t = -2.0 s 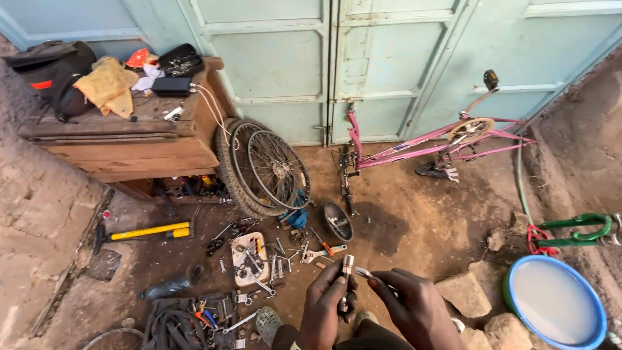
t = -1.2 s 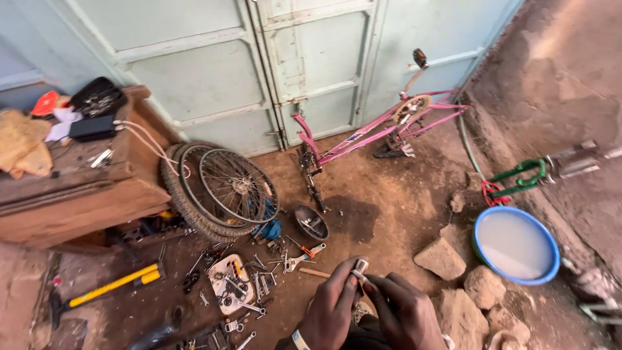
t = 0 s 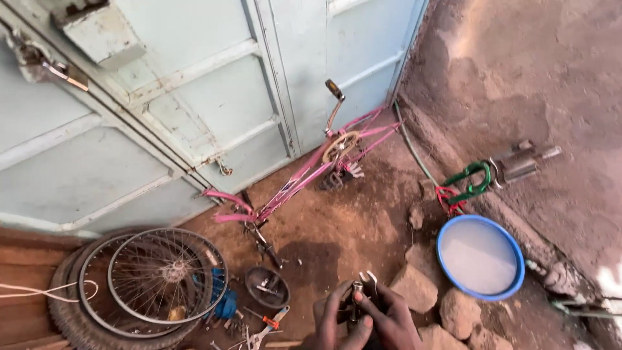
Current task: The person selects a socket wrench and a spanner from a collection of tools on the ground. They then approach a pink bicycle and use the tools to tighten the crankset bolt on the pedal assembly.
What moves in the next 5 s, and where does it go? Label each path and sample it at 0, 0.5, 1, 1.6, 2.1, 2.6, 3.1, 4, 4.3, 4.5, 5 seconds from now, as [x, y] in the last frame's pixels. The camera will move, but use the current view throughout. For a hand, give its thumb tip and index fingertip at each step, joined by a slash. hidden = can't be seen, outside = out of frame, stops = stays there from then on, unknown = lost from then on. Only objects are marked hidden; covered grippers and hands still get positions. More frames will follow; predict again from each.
metal socket wrench: [356, 299] [378, 170] [350, 152] [350, 152] [352, 155] [349, 151] stops
silver combination spanner: [372, 289] [387, 186] [354, 164] [359, 154] [358, 155] [357, 153] [357, 160] [356, 160] [355, 158] stops
bicycle crankset with pedals: [340, 148] [340, 148] [340, 148] [343, 141] [346, 141] [342, 149] [342, 151] [355, 120] [346, 139] [342, 149] [344, 145]
left hand: [369, 321]/[351, 284] [338, 219]/[336, 220] [339, 162]/[332, 159] [329, 159]/[323, 164] [333, 157]/[324, 162] [330, 162]/[325, 167] [330, 163]/[325, 168] [320, 99]/[317, 106] [301, 118]/[302, 123] [298, 137]/[298, 143] [320, 134]/[314, 139]
right hand: [355, 294]/[351, 293] [379, 161]/[374, 163] [352, 151]/[353, 153] [349, 152]/[350, 151] [347, 152]/[347, 153] [346, 151]/[347, 151] [348, 155]/[346, 156] [348, 152]/[348, 153] [346, 152]/[345, 153] [346, 151]/[345, 152] [350, 150]/[348, 157]

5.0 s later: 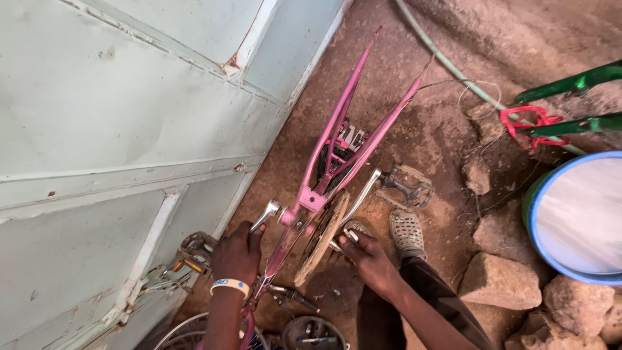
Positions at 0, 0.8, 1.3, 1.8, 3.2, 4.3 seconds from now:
metal socket wrench: [337, 247] [349, 254] [355, 259] [350, 253] [360, 255] [356, 251]
silver combination spanner: [354, 240] [353, 250] [357, 238] [359, 236] [348, 295] [325, 300]
bicycle crankset with pedals: [323, 237] [312, 243] [314, 243] stops
right hand: [340, 239]/[342, 260] [331, 248]/[332, 258] [342, 244]/[349, 224] [338, 238]/[348, 233] [358, 256]/[331, 269] [345, 260]/[326, 273]

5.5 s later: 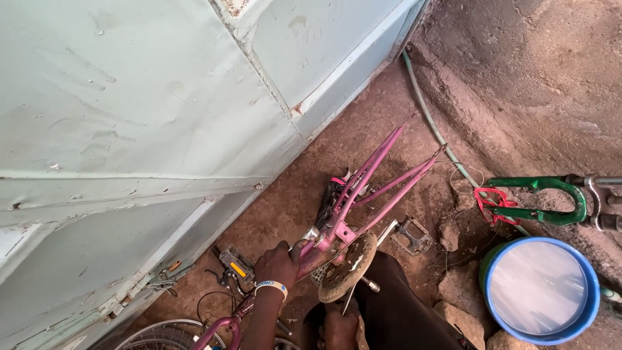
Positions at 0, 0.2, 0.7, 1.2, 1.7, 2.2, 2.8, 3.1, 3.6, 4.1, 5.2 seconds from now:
metal socket wrench: [369, 284] [369, 286] [368, 285] [369, 285] [369, 285] [373, 287] [372, 278] [373, 273] [357, 268] [347, 272] [343, 270]
silver combination spanner: [346, 305] [343, 308] [343, 306] [345, 303] hidden hidden hidden hidden [344, 289] [321, 292] [328, 308]
pink bicycle frame: [321, 249] [322, 249] [321, 250] [322, 248] [321, 249] [323, 251] [318, 249] [316, 251] [299, 251] [295, 244] [298, 244]
bicycle crankset with pedals: [347, 267] [349, 269] [347, 268] [348, 268] [347, 268] [349, 267] [347, 264] [345, 261] [327, 260] [324, 257] [322, 255]
left hand: [300, 242]/[287, 255] [301, 244]/[288, 256] [302, 241]/[288, 255] [297, 244]/[286, 258] [297, 241]/[286, 256] [301, 240]/[288, 256] [301, 239]/[286, 254] [297, 253]/[301, 237] [278, 245]/[267, 249] [274, 241]/[265, 249] [335, 263]/[340, 262]
right hand: [326, 297]/[334, 297] [313, 317]/[326, 311] [313, 314]/[325, 308] [317, 308]/[333, 299] [324, 301]/[338, 290] [323, 301]/[327, 300] [323, 295]/[324, 296] [322, 289]/[321, 294] [323, 261]/[316, 251] [304, 289]/[319, 301] [340, 331]/[343, 328]

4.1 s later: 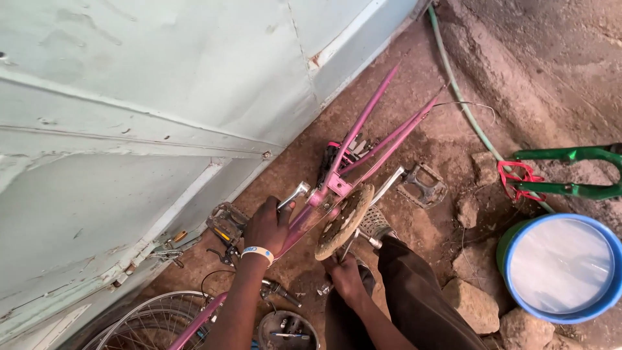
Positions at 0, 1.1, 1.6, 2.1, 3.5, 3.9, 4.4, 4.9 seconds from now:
metal socket wrench: [369, 239] [365, 237] [366, 241] [360, 227] stops
silver combination spanner: [340, 261] [345, 278] [406, 253] [382, 236] [382, 226] [385, 227] [380, 231] [375, 233]
bicycle crankset with pedals: [345, 222] [340, 220] [341, 221] [341, 219] [334, 215] [331, 216] [330, 217] [336, 217]
left hand: [290, 203]/[280, 213] [357, 229]/[362, 228] [355, 232]/[367, 233] [369, 247]/[363, 236] [319, 172]/[316, 179] [310, 170]/[309, 178] stops
right hand: [321, 257]/[339, 270] [360, 303]/[362, 299] [393, 247]/[378, 252] [364, 229]/[361, 233] [358, 228]/[363, 225] [364, 219]/[365, 225] [367, 218]/[363, 226] [363, 218]/[357, 233]

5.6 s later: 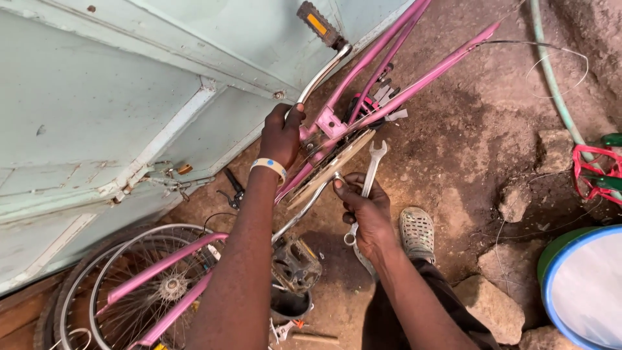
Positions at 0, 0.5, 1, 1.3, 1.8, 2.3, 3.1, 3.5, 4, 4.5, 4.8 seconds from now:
metal socket wrench: [340, 180] [338, 182] [337, 182] [336, 183] [351, 195] [338, 269] [336, 190] [332, 193] [334, 202] [332, 294] [319, 315]
silver combination spanner: [365, 192] [368, 191] [366, 190] [366, 189] [377, 197] [381, 257] [348, 202] [350, 196] [353, 201] [367, 283] [338, 308]
bicycle crankset with pedals: [331, 168] [336, 167] [338, 166] [337, 166] [336, 166] [321, 181] [352, 158] [341, 163] [337, 170] [323, 183] [323, 183]
left hand: [299, 104]/[301, 112] [299, 105]/[303, 112] [297, 106]/[302, 113] [299, 107]/[302, 112] [297, 106]/[298, 107] [340, 270]/[352, 244] [315, 201]/[319, 199] [313, 200]/[319, 200] [332, 201]/[336, 200] [346, 285]/[341, 288] [326, 309]/[327, 310]
right hand: [335, 181]/[345, 180] [337, 183]/[349, 179] [334, 184]/[347, 177] [338, 180]/[343, 180] [341, 197]/[354, 192] [355, 266]/[349, 262] [340, 183]/[332, 188] [335, 188]/[339, 183] [330, 200]/[337, 192] [350, 282]/[353, 281] [326, 311]/[326, 311]

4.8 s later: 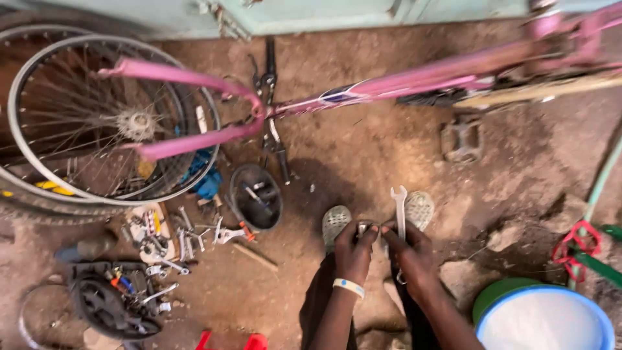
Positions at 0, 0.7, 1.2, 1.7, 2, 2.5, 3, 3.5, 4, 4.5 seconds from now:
metal socket wrench: [362, 230] [246, 221] [291, 258] [332, 248] [359, 247] [409, 242] [421, 188] [461, 176] [476, 173] [466, 164]
silver combination spanner: [401, 233] [283, 227] [304, 242] [353, 240] [377, 246] [431, 240] [425, 198] [414, 187] [444, 166] [454, 140]
left hand: [375, 228]/[375, 230] [254, 215]/[252, 215] [281, 248]/[293, 237] [330, 242]/[338, 224] [364, 249]/[365, 229] [415, 223]/[422, 217] [422, 170]/[432, 187] [448, 167]/[443, 176] [456, 163]/[449, 171] [451, 152]/[448, 157]
right hand: [382, 230]/[383, 230] [277, 233]/[281, 237] [298, 244]/[296, 241] [348, 245]/[346, 234] [365, 256]/[369, 240] [427, 241]/[427, 226] [423, 203]/[425, 195] [448, 174]/[452, 178] [467, 168]/[464, 164] [457, 160]/[450, 153]

